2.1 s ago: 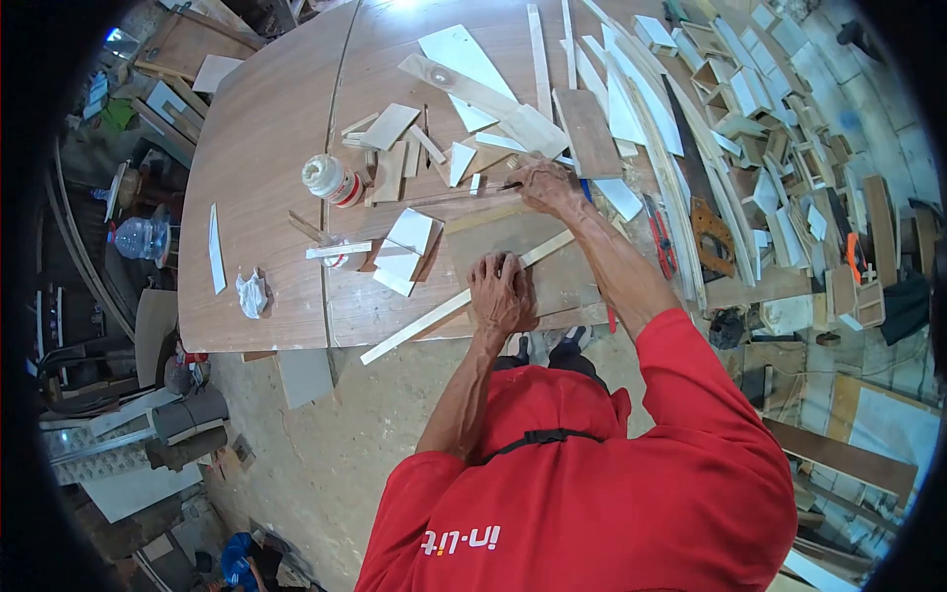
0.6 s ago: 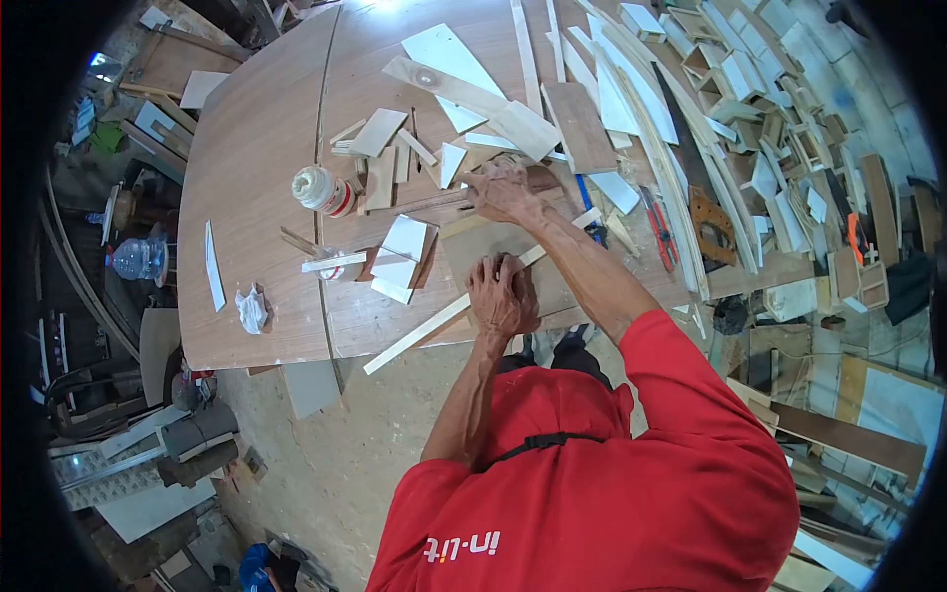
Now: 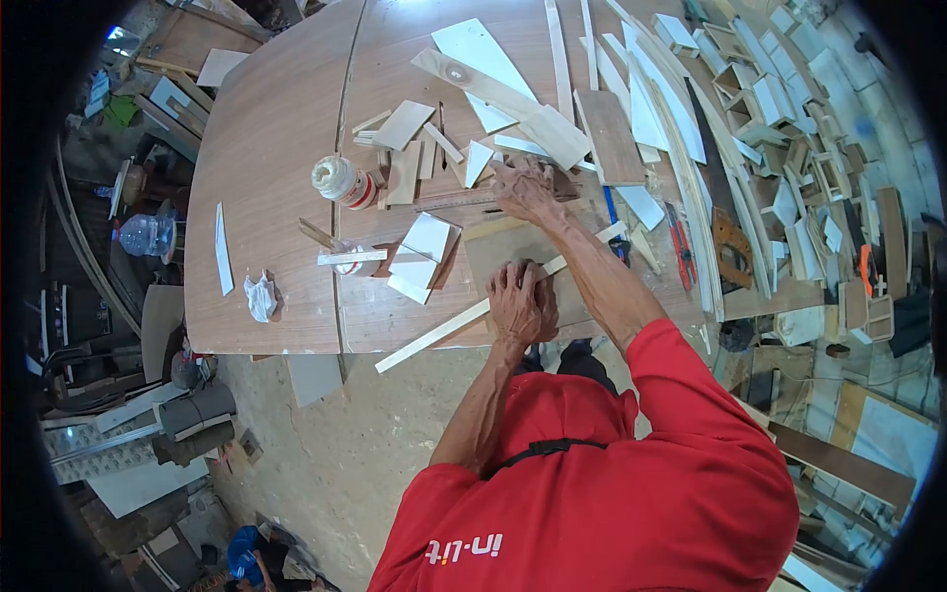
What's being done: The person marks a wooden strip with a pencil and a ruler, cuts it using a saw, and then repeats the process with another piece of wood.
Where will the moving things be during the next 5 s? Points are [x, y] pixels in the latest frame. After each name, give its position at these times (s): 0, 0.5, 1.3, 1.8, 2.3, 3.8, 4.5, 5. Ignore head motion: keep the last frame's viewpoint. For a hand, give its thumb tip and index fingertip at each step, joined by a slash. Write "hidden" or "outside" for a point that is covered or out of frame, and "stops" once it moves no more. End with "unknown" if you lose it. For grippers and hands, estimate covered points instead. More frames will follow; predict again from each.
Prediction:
long pale wooden strip: [502, 297] [502, 298] [514, 290] [511, 290] [510, 290] [541, 308] stops
small blue-bladed hand saw: [614, 222] [614, 222] [638, 257] [649, 302] [646, 319] [691, 355] [648, 393] [657, 393]
left hand: [544, 287]/[536, 266] [544, 287]/[536, 265] [544, 282]/[539, 270] [542, 280]/[537, 271] [541, 280]/[535, 268] [576, 304]/[574, 287] [565, 292]/[560, 278] [567, 296]/[566, 279]
right hand: [495, 182]/[494, 168] [511, 191]/[505, 166] [622, 278]/[638, 269] [649, 325]/[660, 317] [644, 338]/[653, 334] [643, 350]/[647, 342] [635, 400]/[641, 398] [637, 406]/[640, 402]

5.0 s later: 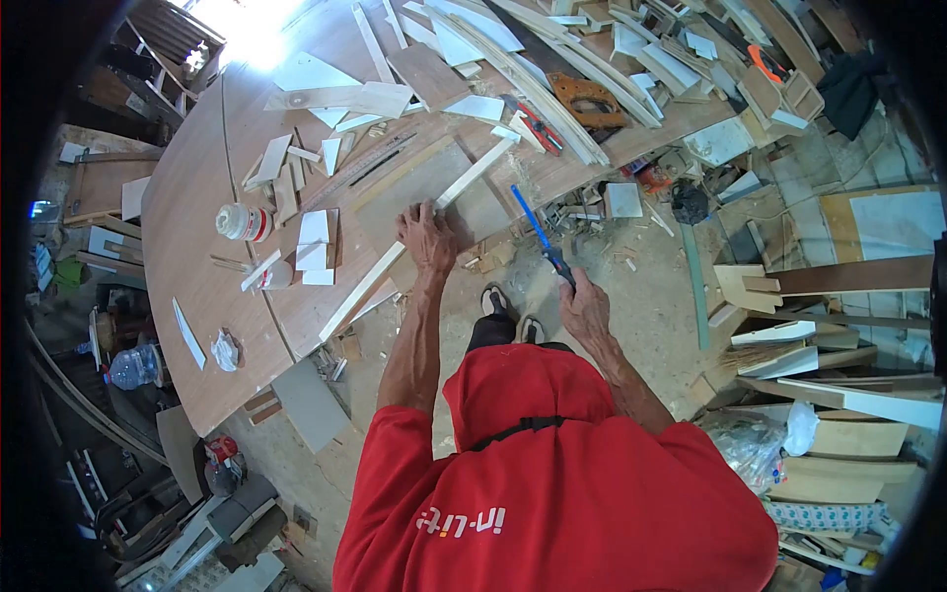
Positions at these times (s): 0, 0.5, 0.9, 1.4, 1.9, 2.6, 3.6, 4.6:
long pale wooden strip: [416, 234] [442, 222] [440, 224] [437, 225] [425, 233] [432, 229] stops
small blue-bladed hand saw: [546, 246] [523, 235] [524, 219] [456, 150] [462, 147] [514, 226] [506, 225] [497, 222]
left hand: [441, 215]/[433, 201] [476, 209]/[471, 189] [478, 210]/[471, 190] [395, 229]/[356, 230] [391, 230]/[356, 229] [466, 215]/[462, 197] [472, 198]/[465, 192] [469, 192]/[460, 191]
right hand: [565, 285]/[569, 281] [546, 276]/[539, 231] [534, 258]/[539, 249] [474, 179]/[480, 167] [477, 177]/[484, 173] [527, 250]/[520, 248] [527, 268]/[520, 223] [517, 278]/[509, 223]

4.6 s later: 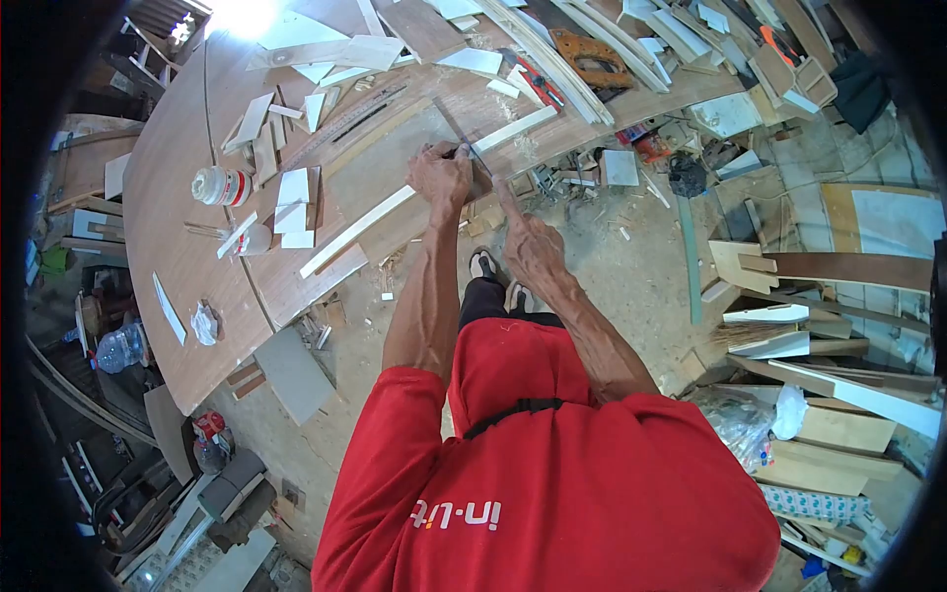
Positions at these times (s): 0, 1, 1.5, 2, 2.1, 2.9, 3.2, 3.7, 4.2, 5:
small blue-bladed hand saw: [491, 178] [483, 171] [478, 157] [483, 172] [484, 171] [491, 180] [491, 182] [473, 154] [481, 165] [490, 182]
left hand: [462, 147]/[451, 146] [468, 166]/[460, 153] stops
right hand: [512, 239]/[504, 179] [512, 239]/[505, 174] [495, 221]/[494, 158] [507, 233]/[505, 171] [503, 228]/[501, 166] [509, 237]/[507, 177] [509, 239]/[508, 180] [498, 222]/[498, 163] [504, 222]/[499, 163] [506, 228]/[507, 168]

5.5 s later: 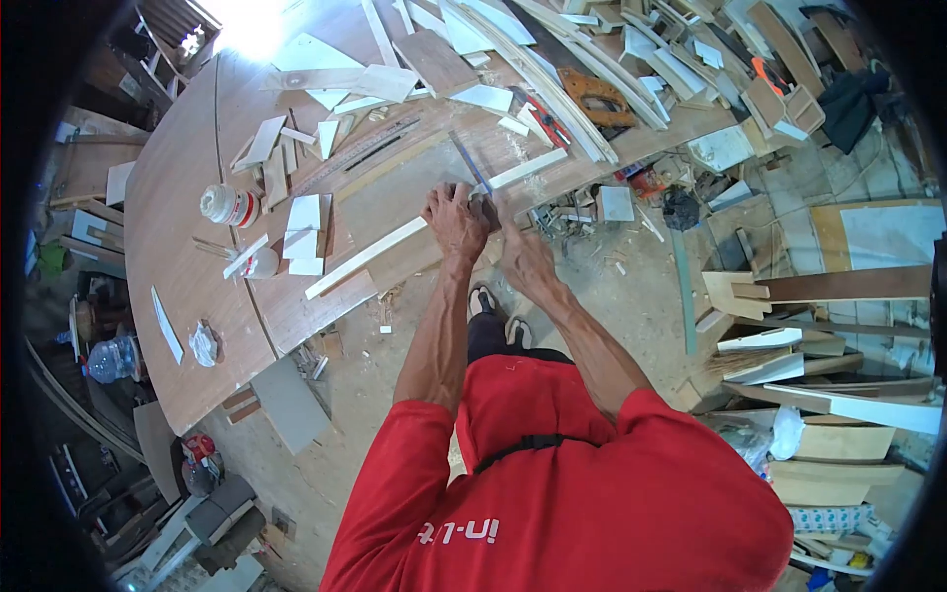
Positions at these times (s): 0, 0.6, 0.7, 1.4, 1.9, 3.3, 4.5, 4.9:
small blue-bladed hand saw: [485, 191] [525, 231] [524, 225] [516, 229] [500, 207] [490, 197] [490, 198] [498, 213]
right hand: [508, 254]/[511, 198] [535, 268]/[549, 225] [534, 253]/[543, 237] [526, 268]/[536, 264] [515, 252]/[525, 239] [506, 244]/[518, 231] [510, 250]/[519, 242] [513, 261]/[522, 247]

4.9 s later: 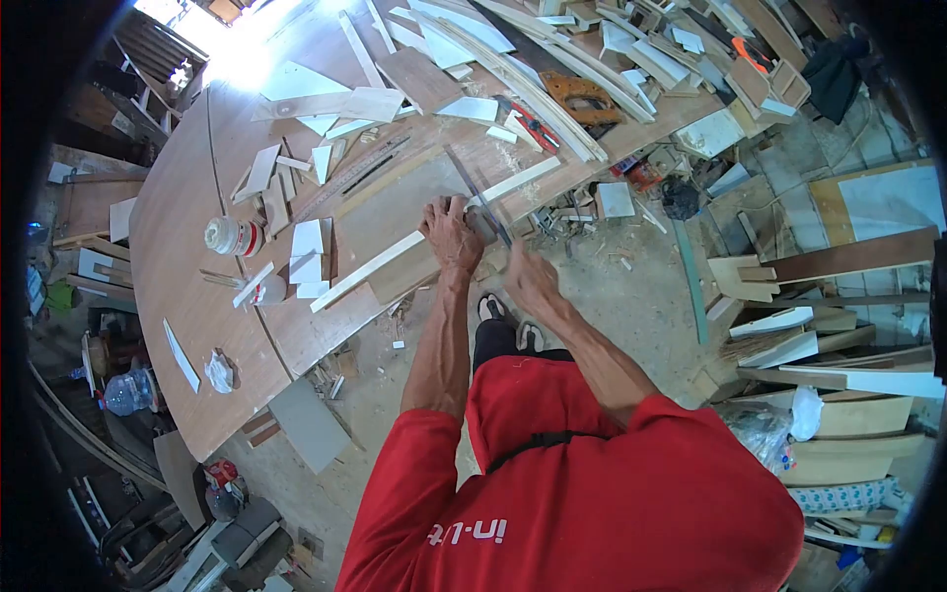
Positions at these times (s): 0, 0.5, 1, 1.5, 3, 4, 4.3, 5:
small blue-bladed hand saw: [494, 222] [505, 231] [483, 204] [500, 231] stops
right hand: [513, 268]/[520, 253] [520, 276]/[530, 261] [501, 249]/[513, 239] [517, 269]/[524, 258] [522, 280]/[530, 266] [521, 264]/[527, 257] [519, 257]/[522, 252] [526, 274]/[531, 266]

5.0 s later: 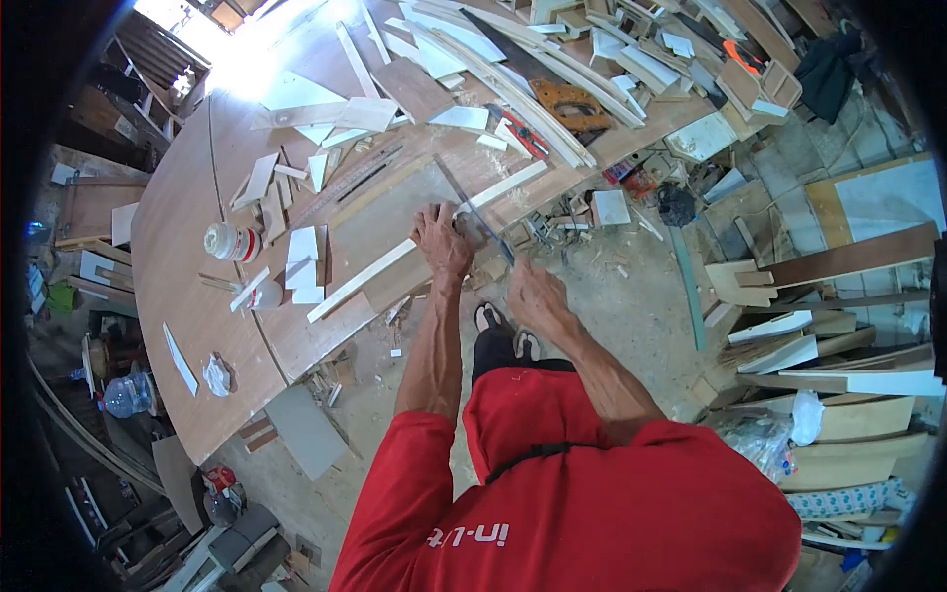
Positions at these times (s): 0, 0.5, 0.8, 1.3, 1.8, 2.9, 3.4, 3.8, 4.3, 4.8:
small blue-bladed hand saw: [496, 240] [473, 215] [474, 215] [495, 239] [473, 214] [487, 231] [490, 233] [484, 224] [478, 216] [497, 242]
right hand: [515, 280]/[521, 271] [495, 254]/[503, 246] [496, 256]/[501, 249] [511, 273]/[518, 264] [492, 251]/[502, 245] [500, 265]/[508, 253] [507, 272]/[515, 262] [500, 259]/[509, 253] [497, 258]/[503, 249] [516, 278]/[522, 268]

